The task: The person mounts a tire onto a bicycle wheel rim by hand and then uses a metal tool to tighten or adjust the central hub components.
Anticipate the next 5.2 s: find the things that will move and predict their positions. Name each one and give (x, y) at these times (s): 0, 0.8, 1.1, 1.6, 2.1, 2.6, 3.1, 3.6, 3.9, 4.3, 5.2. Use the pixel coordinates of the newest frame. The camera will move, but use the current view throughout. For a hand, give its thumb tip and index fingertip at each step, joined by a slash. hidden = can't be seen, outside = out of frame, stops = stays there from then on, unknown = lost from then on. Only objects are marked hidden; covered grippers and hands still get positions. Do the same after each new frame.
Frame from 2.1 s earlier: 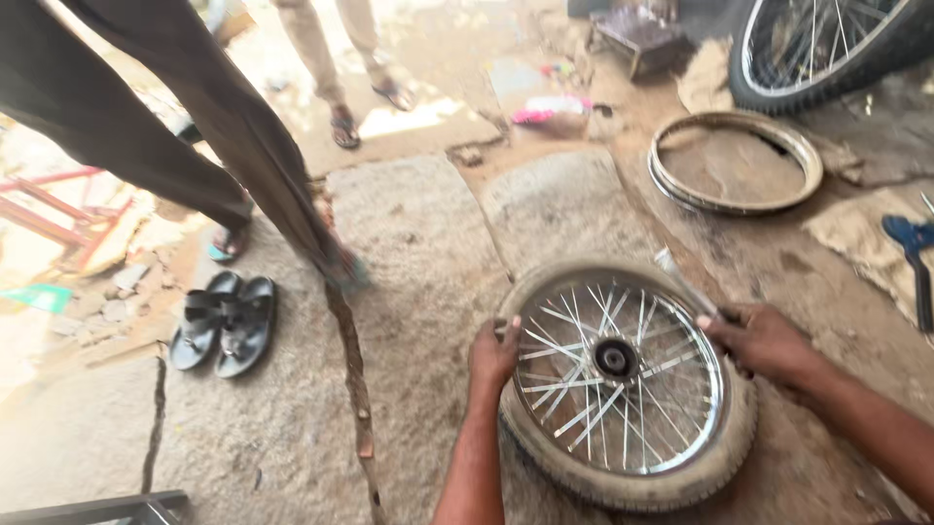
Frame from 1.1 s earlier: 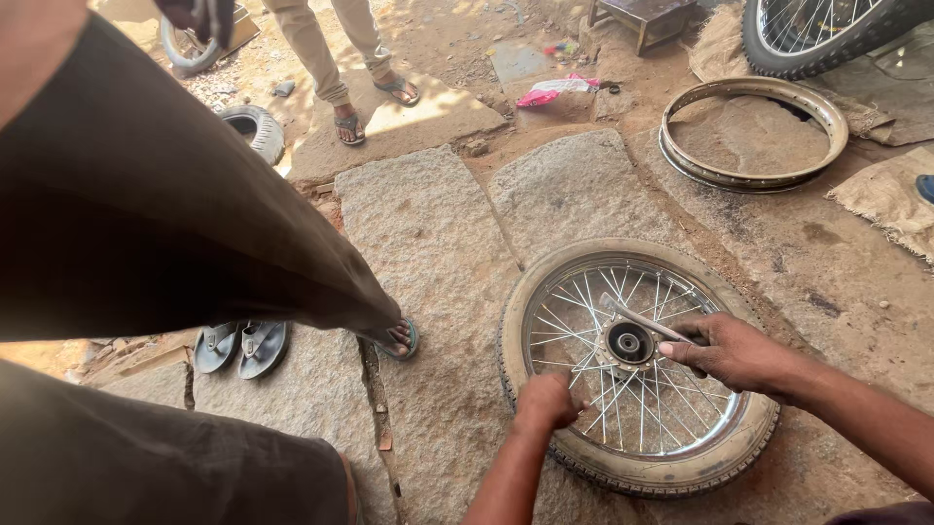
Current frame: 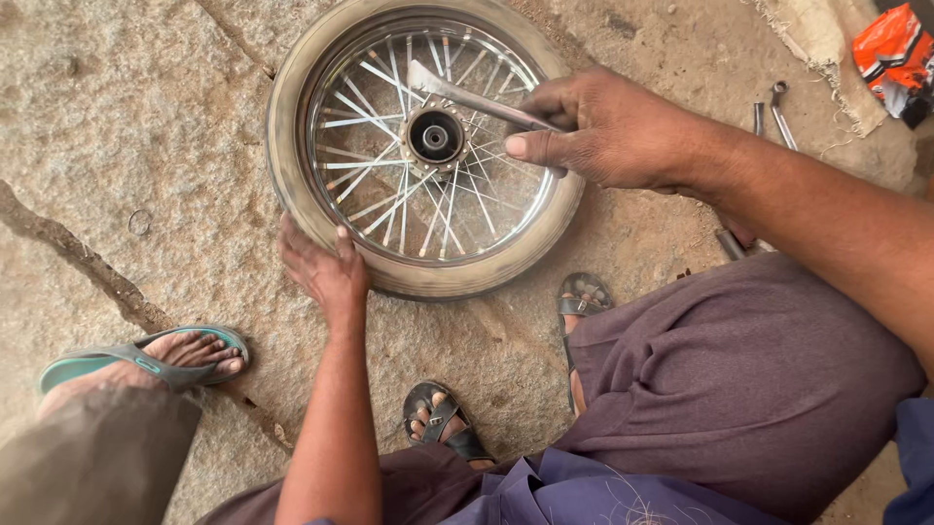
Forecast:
spoked wheel with dusty tire: (430, 146) (417, 113) (388, 68) (428, 39) (435, 30) (430, 30) (426, 34) (366, 25) (379, 59) (425, 122) (445, 126)
metal tire lever: (518, 120) (516, 99) (509, 79) (545, 128) (517, 103) (514, 103) (537, 110) (546, 116) (528, 216) (523, 207) (444, 123)
left hand: (345, 235)/(287, 218) (324, 217)/(358, 235) (235, 126)/(312, 102) (271, 90)/(334, 32) (290, 95)/(345, 39) (303, 90)/(357, 34) (286, 100)/(348, 36) (279, 96)/(344, 51) (309, 102)/(346, 129) (396, 221)/(407, 235) (437, 224)/(442, 203)
right hand: (512, 150)/(518, 133) (510, 129)/(517, 121) (503, 114)/(524, 107) (523, 130)/(544, 142) (509, 112)/(523, 128) (499, 117)/(518, 132) (527, 118)/(540, 139) (530, 131)/(557, 133) (524, 233)/(527, 203) (521, 231)/(514, 202) (431, 167)/(478, 146)

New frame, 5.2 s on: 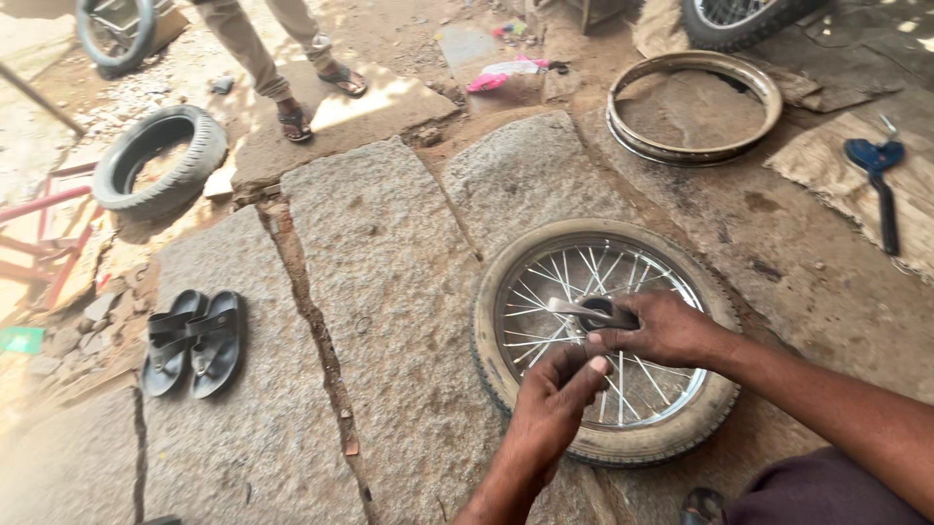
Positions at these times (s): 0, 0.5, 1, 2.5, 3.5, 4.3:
metal tire lever: (609, 318) (664, 334) (632, 373) (615, 371) (585, 379) (584, 381)
left hand: (602, 369)/(602, 362) (612, 411)/(594, 385) (558, 312)/(581, 333) (593, 354)/(579, 328) (540, 318)/(541, 314) (554, 338)/(563, 332)
right hand: (595, 341)/(628, 340) (653, 354)/(626, 330) (608, 374)/(598, 357) (581, 371)/(566, 314) (579, 349)/(566, 340) (566, 341)/(558, 356)

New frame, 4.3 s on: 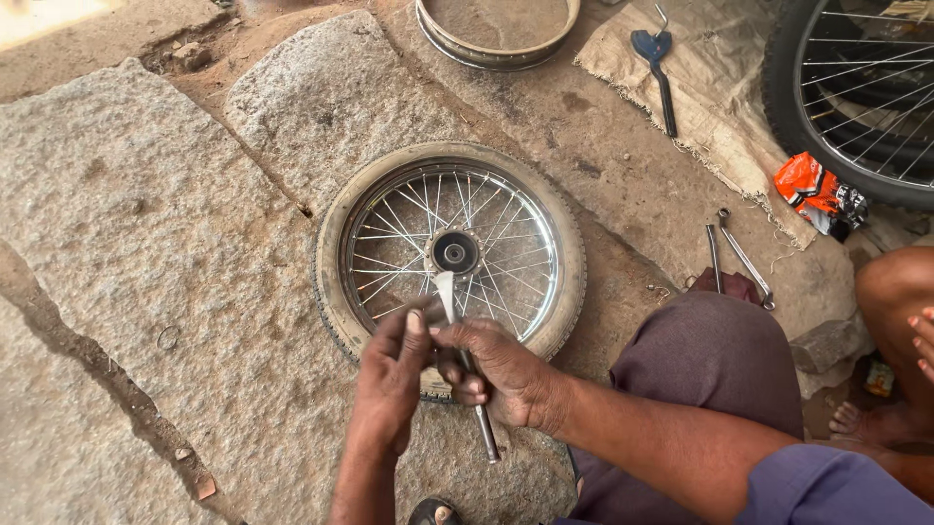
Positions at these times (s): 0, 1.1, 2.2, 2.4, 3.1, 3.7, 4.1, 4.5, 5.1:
metal tire lever: (467, 365) (466, 373) (465, 364) (466, 361) (478, 357) (488, 365) (487, 365) (484, 365) (471, 343)
left hand: (423, 321)/(434, 303) (451, 324)/(449, 323) (423, 312)/(432, 328) (422, 312)/(436, 337) (437, 306)/(447, 343) (452, 302)/(462, 344) (452, 303)/(460, 348) (445, 302)/(455, 348) (398, 299)/(397, 291)
right hand: (437, 326)/(433, 342) (435, 331)/(445, 360) (440, 326)/(436, 343) (440, 322)/(440, 340) (458, 317)/(451, 340) (469, 323)/(466, 344) (471, 328)/(464, 349) (463, 328)/(461, 350) (455, 316)/(448, 305)

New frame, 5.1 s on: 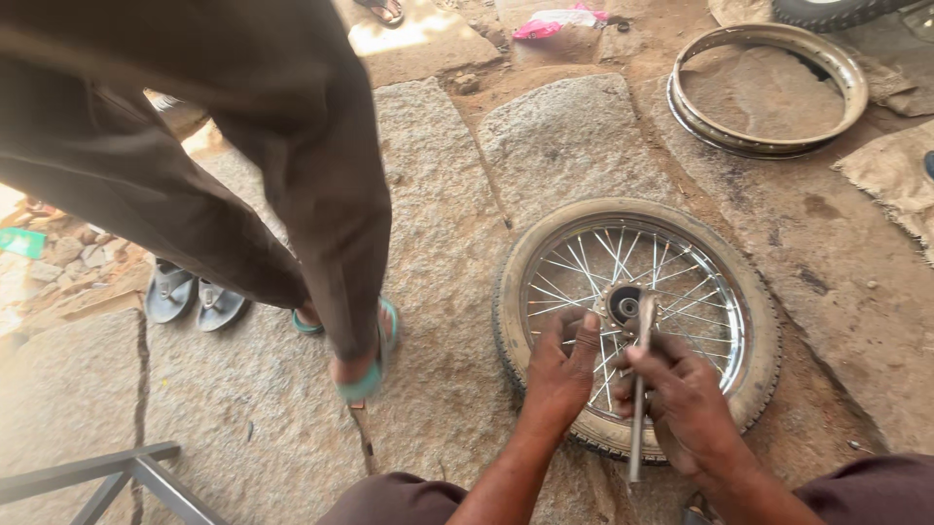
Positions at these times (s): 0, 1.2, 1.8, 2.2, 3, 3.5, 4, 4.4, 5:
metal tire lever: (641, 385) (642, 388) (636, 394) (639, 398) (635, 396) (644, 401) (725, 362) (733, 378) (692, 379)
left hand: (595, 315)/(586, 312) (616, 329)/(623, 353) (642, 353)/(642, 352) (644, 358)/(638, 345) (639, 359)/(624, 348) (650, 357)/(635, 358) (614, 325)/(613, 326) (624, 330)/(627, 342) (665, 376)/(694, 399)
right hand: (636, 353)/(628, 343) (634, 347)/(628, 364) (628, 350)/(613, 372) (630, 350)/(614, 370) (629, 352)/(610, 363) (635, 351)/(619, 364) (718, 313)/(670, 322) (719, 320)/(677, 329) (698, 359)/(694, 404)

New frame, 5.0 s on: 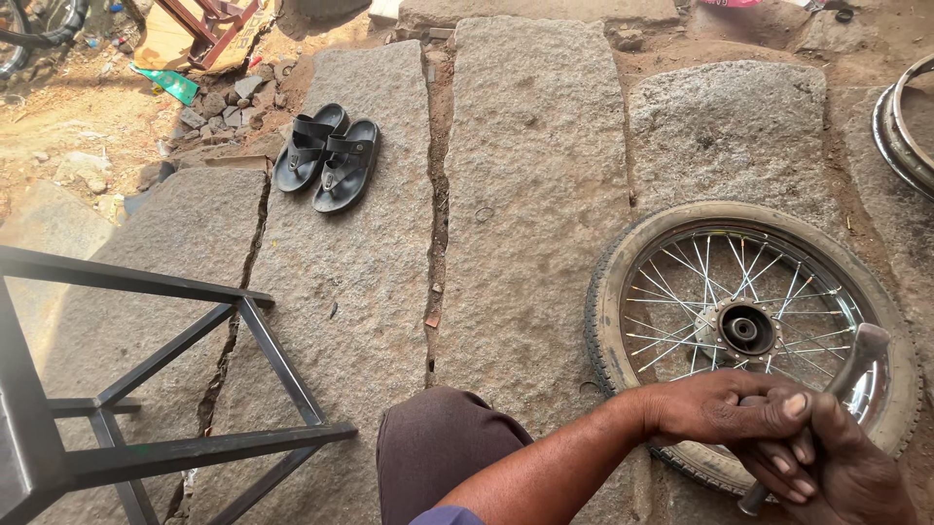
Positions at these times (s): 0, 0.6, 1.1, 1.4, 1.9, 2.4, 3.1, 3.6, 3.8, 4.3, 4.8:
metal tire lever: (814, 417) (796, 420) (772, 436) (766, 431) (758, 424) (746, 430) (742, 428) (729, 442) (725, 433) (722, 451) (763, 422)
left hand: (795, 401)/(808, 438) (788, 408)/(801, 420) (778, 442)/(818, 405) (781, 434)/(822, 407) (776, 424)/(805, 407) (763, 437)/(793, 420) (769, 429)/(798, 417) (760, 460)/(797, 451) (759, 445)/(786, 432) (741, 457)/(806, 443) (766, 383)/(781, 382)
right hand: (832, 399)/(804, 443) (812, 406)/(777, 434) (785, 433)/(730, 448) (790, 430)/(730, 445) (780, 410)/(731, 436) (755, 423)/(715, 454) (764, 422)/(713, 456) (767, 469)/(695, 447) (760, 452)/(710, 472) (769, 479)/(701, 478) (792, 381)/(727, 431)

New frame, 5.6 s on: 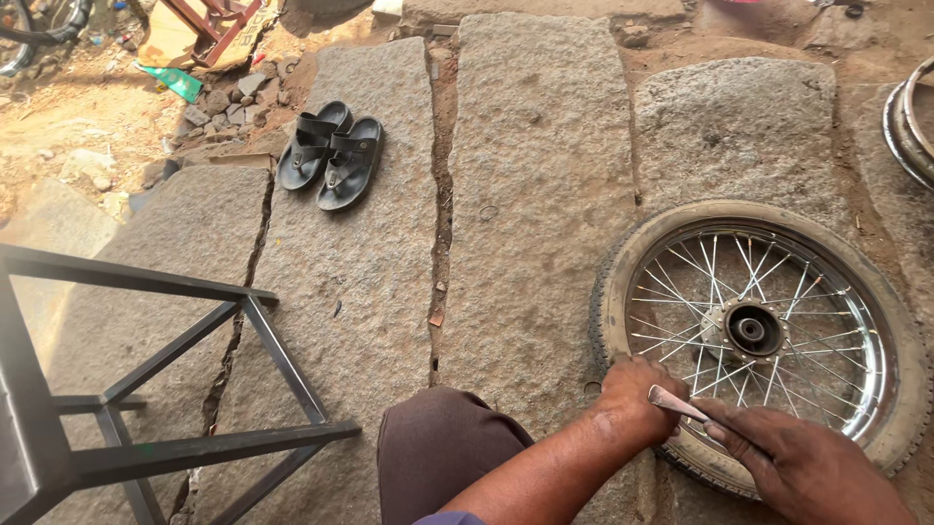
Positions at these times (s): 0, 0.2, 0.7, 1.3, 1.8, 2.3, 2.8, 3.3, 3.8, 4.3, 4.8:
metal tire lever: (744, 440) (734, 454) (735, 429) (755, 437) (774, 422) (774, 422) (693, 453) (697, 453) (742, 421) (742, 421) (766, 407)
right hand: (707, 440)/(686, 397) (726, 470)/(694, 426) (716, 456)/(683, 408) (728, 459)/(687, 414) (744, 440)/(706, 384) (745, 442)/(715, 397) (667, 478)/(629, 428) (667, 482)/(637, 432) (714, 443)/(678, 385) (711, 438)/(678, 383) (735, 421)/(726, 382)

